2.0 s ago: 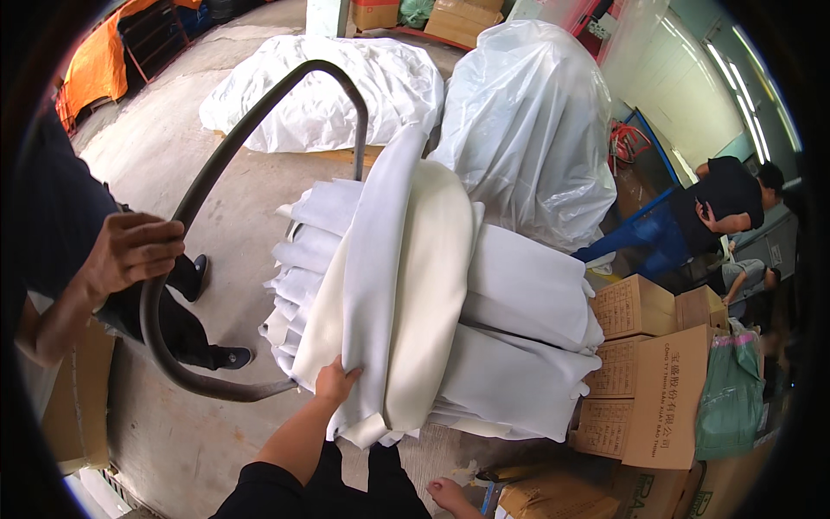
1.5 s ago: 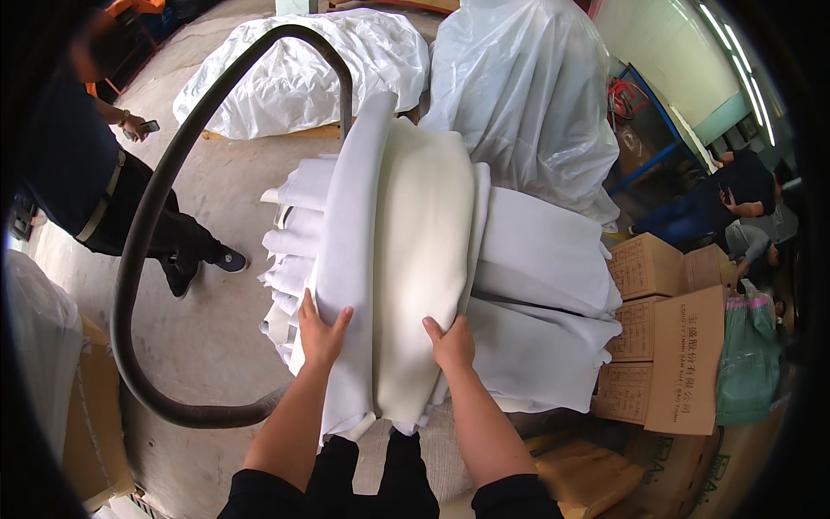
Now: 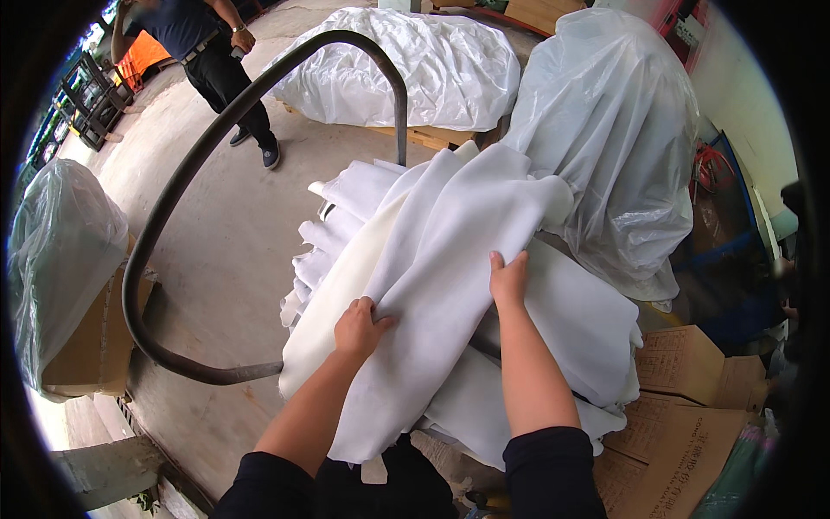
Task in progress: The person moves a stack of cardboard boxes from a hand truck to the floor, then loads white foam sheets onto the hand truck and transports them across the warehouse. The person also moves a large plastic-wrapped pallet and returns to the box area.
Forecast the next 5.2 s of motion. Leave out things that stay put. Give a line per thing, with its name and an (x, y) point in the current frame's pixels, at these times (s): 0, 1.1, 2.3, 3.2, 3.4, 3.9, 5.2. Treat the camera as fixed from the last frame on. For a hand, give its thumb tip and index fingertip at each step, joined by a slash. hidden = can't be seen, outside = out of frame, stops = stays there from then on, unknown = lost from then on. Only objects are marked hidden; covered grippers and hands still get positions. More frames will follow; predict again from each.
hand truck with dark tubular handle: (192, 162) (192, 162) (192, 162) (192, 162) (192, 162) (192, 162) (151, 243)
bundle of white and cream foam sheets: (421, 285) (375, 382) stops
left hand: (394, 322)/(373, 318) (282, 458)/(295, 444) unknown
right hand: (497, 243)/(520, 241) outside outside (281, 471)/(290, 471) (280, 467)/(291, 465) (279, 390)/(289, 382) (152, 336)/(169, 345)

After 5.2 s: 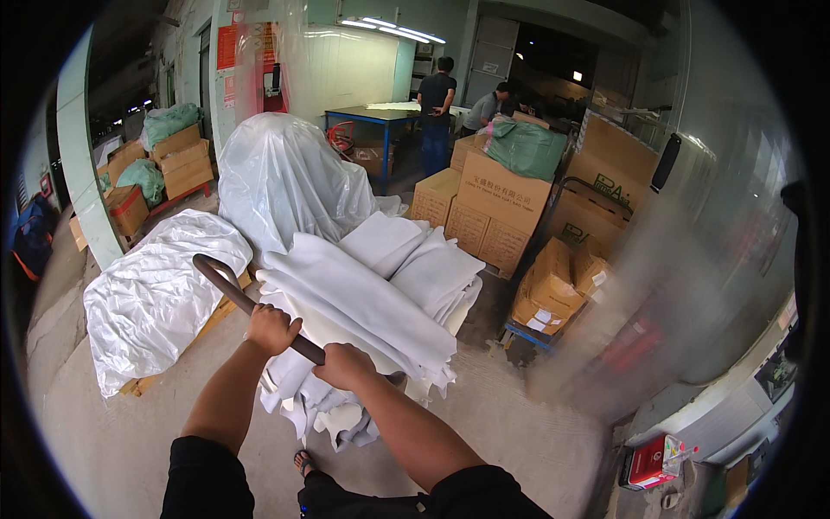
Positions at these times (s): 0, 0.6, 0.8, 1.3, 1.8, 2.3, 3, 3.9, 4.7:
hand truck with dark tubular handle: (266, 315) (377, 398) (372, 406) (343, 414) (222, 347) (338, 414) (316, 369) (317, 400) (333, 408)
left hand: (301, 324)/(283, 332) (369, 412)/(347, 390) (307, 407)/(293, 392) (290, 409)/(285, 403) (276, 416)/(265, 404) (261, 386)/(246, 373) (268, 359)/(258, 350) (252, 365)/(236, 350) (253, 364)/(238, 349)
right hand: (321, 374)/(331, 367) (476, 395)/(488, 409) (518, 393)/(526, 413) (531, 412)/(540, 423) (501, 424)/(505, 428) (471, 357)/(487, 325) (520, 195)/(531, 153) unknown

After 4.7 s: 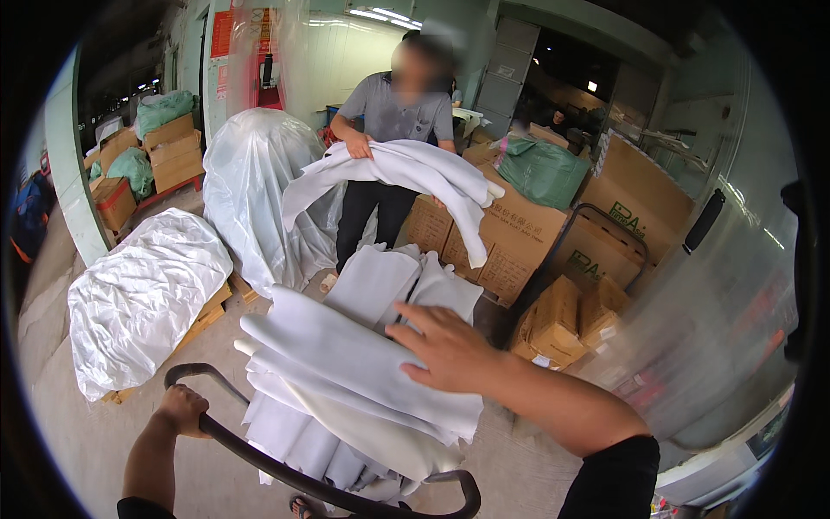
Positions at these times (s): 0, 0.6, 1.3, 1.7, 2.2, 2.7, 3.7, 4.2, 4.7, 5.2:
hand truck with dark tubular handle: (298, 483) (294, 460) (301, 448) (301, 450) (299, 450) (277, 463) (310, 462) (344, 460) (401, 453) (411, 459)
left hand: (213, 434)/(196, 416) (223, 429)/(213, 411) (231, 423)/(224, 403) (229, 423)/(222, 404) (230, 427)/(223, 410) (226, 450)/(223, 431) (283, 211)/(292, 167) (292, 196)/(299, 148) (299, 203)/(308, 176) (258, 229)/(254, 207)
right hand: (412, 373)/(398, 334) (395, 514)/(415, 486) (410, 502)/(428, 491) (412, 504)/(431, 492) (417, 505)/(434, 493) (338, 507)/(367, 499) (349, 492)/(371, 508) (362, 501)/outside (350, 495)/outside (367, 503)/outside

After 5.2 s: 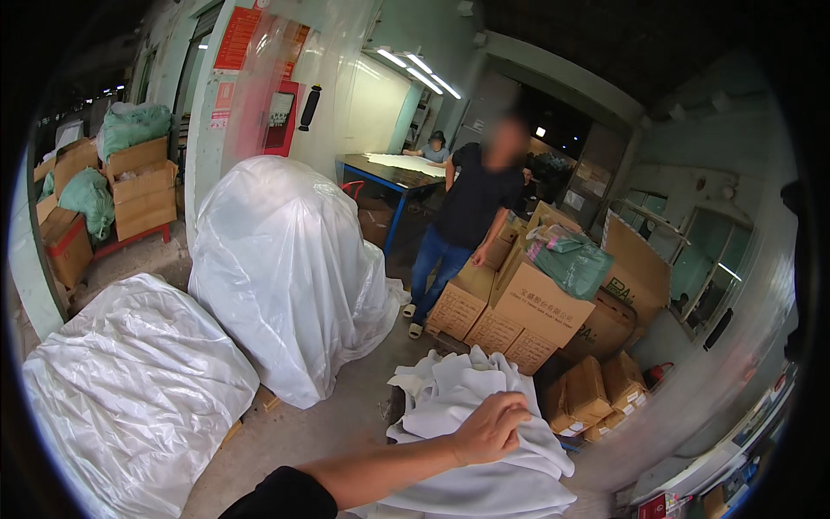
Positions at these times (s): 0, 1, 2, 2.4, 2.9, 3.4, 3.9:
bundle of white and cream foam sheets: (480, 500) (480, 500) (480, 500) (480, 500) (480, 500) (480, 500) (468, 513)
left hand: (512, 430)/(523, 412) outside outside outside/(352, 508) (480, 432)/(497, 416) (428, 457)/(432, 450) outside/(376, 503)

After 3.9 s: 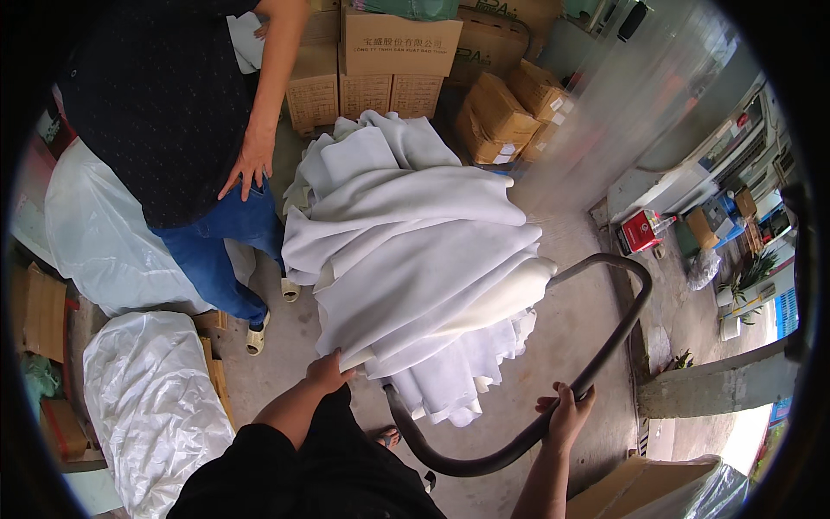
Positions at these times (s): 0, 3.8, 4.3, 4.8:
hand truck with dark tubular handle: (545, 426) hidden hidden (385, 378)
left hand: (353, 375)/(335, 349) (585, 512)/(585, 508) outside outside

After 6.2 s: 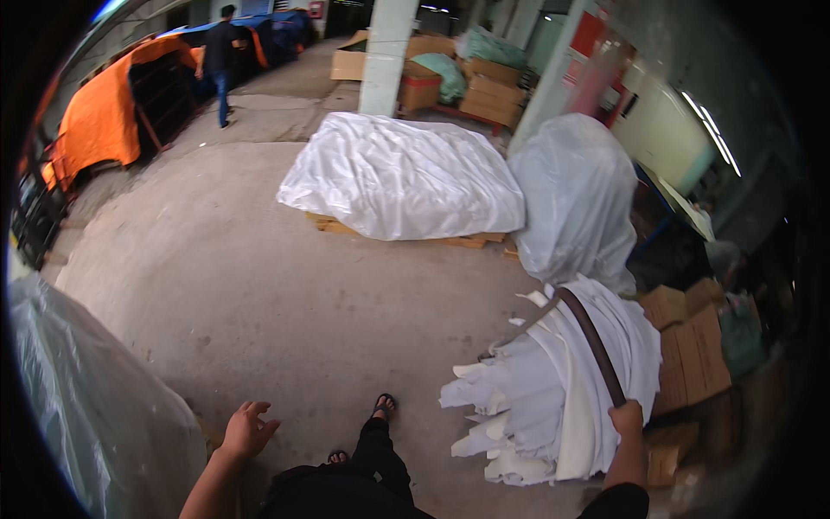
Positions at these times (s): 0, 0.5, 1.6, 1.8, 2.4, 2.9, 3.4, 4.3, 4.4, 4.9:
hand truck with dark tubular handle: (607, 370) (600, 396) (577, 438) (547, 456) (460, 437) (391, 311) (360, 204) (371, 168) stops
left hand: (277, 430)/(268, 412) (399, 385)/(414, 363) (544, 388)/(545, 374) (523, 424)/(520, 410) (426, 388)/(428, 372) (392, 248)/(403, 231) (296, 314)/(309, 285) (480, 422)/(468, 416) (524, 477)/(516, 471) (562, 437)/(553, 432)
right hand: (613, 412)/(619, 411) (602, 410)/(611, 405) (613, 494)/(605, 506) outside outside (367, 433)/(376, 462) (367, 488)/(370, 492) outside outside outside

